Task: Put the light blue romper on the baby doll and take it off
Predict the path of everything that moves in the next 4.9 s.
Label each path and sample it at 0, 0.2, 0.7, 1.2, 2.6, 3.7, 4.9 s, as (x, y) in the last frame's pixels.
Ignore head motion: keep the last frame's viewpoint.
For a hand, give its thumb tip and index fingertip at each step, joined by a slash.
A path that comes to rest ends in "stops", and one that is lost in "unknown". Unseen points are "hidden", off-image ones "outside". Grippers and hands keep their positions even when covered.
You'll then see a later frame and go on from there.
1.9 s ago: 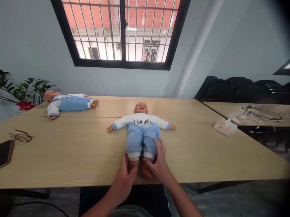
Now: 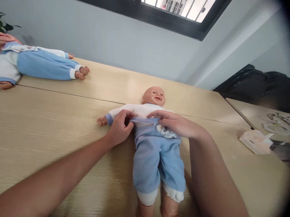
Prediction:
baby doll in white top: (155, 131) (155, 131) (155, 131) (152, 132) (151, 145) (153, 140) (151, 139)
light blue romper: (157, 151) (157, 152) (157, 154) (154, 149) (145, 163) (148, 153) (146, 151)
left hand: (131, 122)/(134, 117) (131, 120)/(134, 117) (133, 121)/(135, 119) (129, 119)/(133, 115) (127, 120)/(129, 118) (123, 131)/(130, 127) (118, 127)/(122, 121)
right hand: (160, 122)/(148, 118) (159, 123)/(146, 118) (127, 106)/(119, 103) (131, 100)/(116, 89) (137, 108)/(138, 113) (144, 99)/(151, 106) (146, 103)/(146, 106)

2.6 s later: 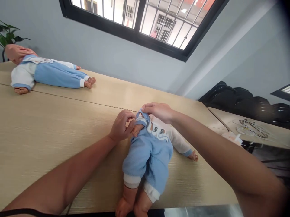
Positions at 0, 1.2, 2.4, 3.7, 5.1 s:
left hand: (134, 120)/(136, 119) (131, 129)/(137, 126) (126, 127)/(129, 121) (142, 119)/(138, 118) (145, 124)/(136, 128)
right hand: (142, 111)/(143, 115) (145, 106)/(150, 111) (147, 109)/(146, 111) (148, 117)/(145, 116) (141, 112)/(143, 115)

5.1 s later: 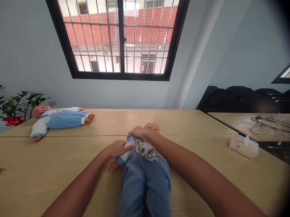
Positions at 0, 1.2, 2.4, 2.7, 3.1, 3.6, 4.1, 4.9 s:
baby doll in white top: (146, 165) (143, 167) (141, 168) (148, 167) (148, 168) (147, 169) (148, 169) (147, 173)
light blue romper: (146, 180) (142, 183) (150, 182) (151, 184) (152, 182) (151, 184) (152, 184) (151, 191)
left hand: (134, 146)/(128, 151) (125, 146)/(121, 146) (154, 152)/(158, 150) (151, 153)/(157, 151) (151, 149)/(151, 144) (153, 151)/(156, 150) (160, 162)/(156, 155) (163, 166)/(164, 160)
right hand: (129, 135)/(132, 137) (157, 159)/(161, 163) (194, 168)/(189, 157) (183, 144)/(183, 133) (162, 157)/(155, 151) (164, 145)/(160, 149) (164, 152)/(166, 157) (167, 157)/(170, 159)

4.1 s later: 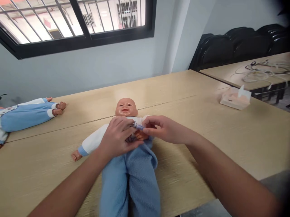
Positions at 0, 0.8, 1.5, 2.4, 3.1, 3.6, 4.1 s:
baby doll in white top: (129, 151) (129, 154) (132, 159) (130, 158) (132, 155) (135, 155) (135, 155)
light blue romper: (130, 170) (130, 177) (131, 189) (128, 181) (129, 166) (133, 173) (132, 171)
left hand: (141, 140)/(137, 133) (143, 145)/(144, 139) (142, 169)/(150, 164) (128, 149)/(128, 137) (175, 190)/(188, 178) (144, 127)/(146, 124) (143, 126)/(144, 126)
right hand: (142, 130)/(147, 134) (150, 133)/(153, 134) (152, 123)/(154, 123) (148, 128)/(149, 127) (152, 119)/(152, 119) (152, 126)/(154, 126) (152, 127)/(152, 125)

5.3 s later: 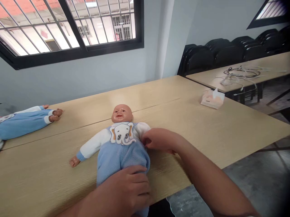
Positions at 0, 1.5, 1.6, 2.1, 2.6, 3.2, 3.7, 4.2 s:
baby doll in white top: (123, 151) (117, 134) (117, 134) (116, 133) (117, 134) (116, 133) (114, 135) (118, 134)
light blue romper: (123, 162) (120, 139) stops
left hand: outside/(149, 205) (109, 161)/(112, 151) (98, 166)/(100, 164) (102, 176)/(105, 177) (104, 180)/(103, 184) (102, 184)/(103, 187) (102, 209)/(106, 205) (127, 200)/(130, 199)
right hand: (149, 145)/(145, 147) (130, 166)/(126, 154) (118, 202)/(113, 190) (108, 206)/(103, 200) (104, 210)/(99, 201) (103, 213)/(98, 203) (114, 207)/(110, 203) (130, 184)/(127, 182)

